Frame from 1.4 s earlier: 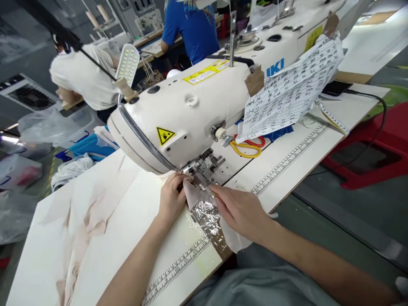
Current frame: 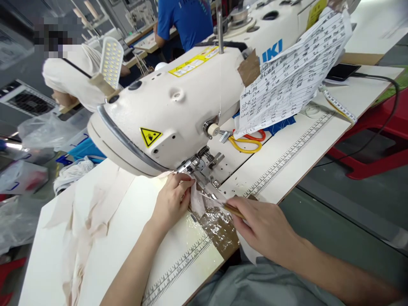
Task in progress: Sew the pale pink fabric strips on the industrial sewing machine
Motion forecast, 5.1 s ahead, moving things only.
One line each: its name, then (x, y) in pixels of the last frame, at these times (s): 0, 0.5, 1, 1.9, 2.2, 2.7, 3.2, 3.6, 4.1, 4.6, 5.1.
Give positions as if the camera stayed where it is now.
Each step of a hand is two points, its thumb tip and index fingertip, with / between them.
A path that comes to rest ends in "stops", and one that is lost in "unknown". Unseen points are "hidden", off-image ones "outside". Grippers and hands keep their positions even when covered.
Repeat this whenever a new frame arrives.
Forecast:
pale pink fabric strip: (215, 199) (239, 225) (240, 225) (228, 218) (226, 222) (217, 224) (212, 224) (202, 220) (201, 208) (199, 206) (199, 206)
wooden-handled awl: (229, 208) (279, 260) (272, 244) (244, 217) (233, 210) (221, 200) (218, 201) (195, 248) (214, 193) (210, 189) (209, 190)
left hand: (187, 187)/(196, 183) (193, 197)/(200, 183) (193, 198)/(198, 182) (188, 191)/(197, 182) (185, 191)/(194, 179) (185, 193)/(195, 182) (188, 192)/(194, 180) (192, 186)/(195, 182) (184, 180)/(190, 181) (184, 179)/(189, 181) (188, 180)/(188, 179)
right hand: (237, 211)/(227, 209) (284, 260)/(263, 256) (263, 252)/(255, 249) (242, 221)/(237, 225) (233, 213)/(229, 218) (221, 202)/(216, 205) (219, 204)/(212, 203) (204, 247)/(186, 244) (217, 196)/(210, 188) (212, 194)/(206, 187) (211, 192)/(205, 185)

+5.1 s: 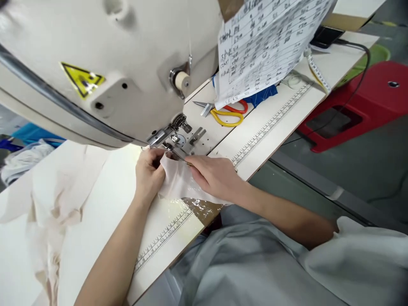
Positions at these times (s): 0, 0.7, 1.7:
pale pink fabric strip: (180, 182) (180, 181) (206, 200)
wooden-handled awl: (191, 165) (189, 165) (232, 201)
left hand: (168, 156)/(169, 156) (167, 156)/(167, 157) (178, 170)/(183, 160)
right hand: (192, 166)/(187, 161) (195, 168)/(188, 162) (239, 202)/(224, 197)

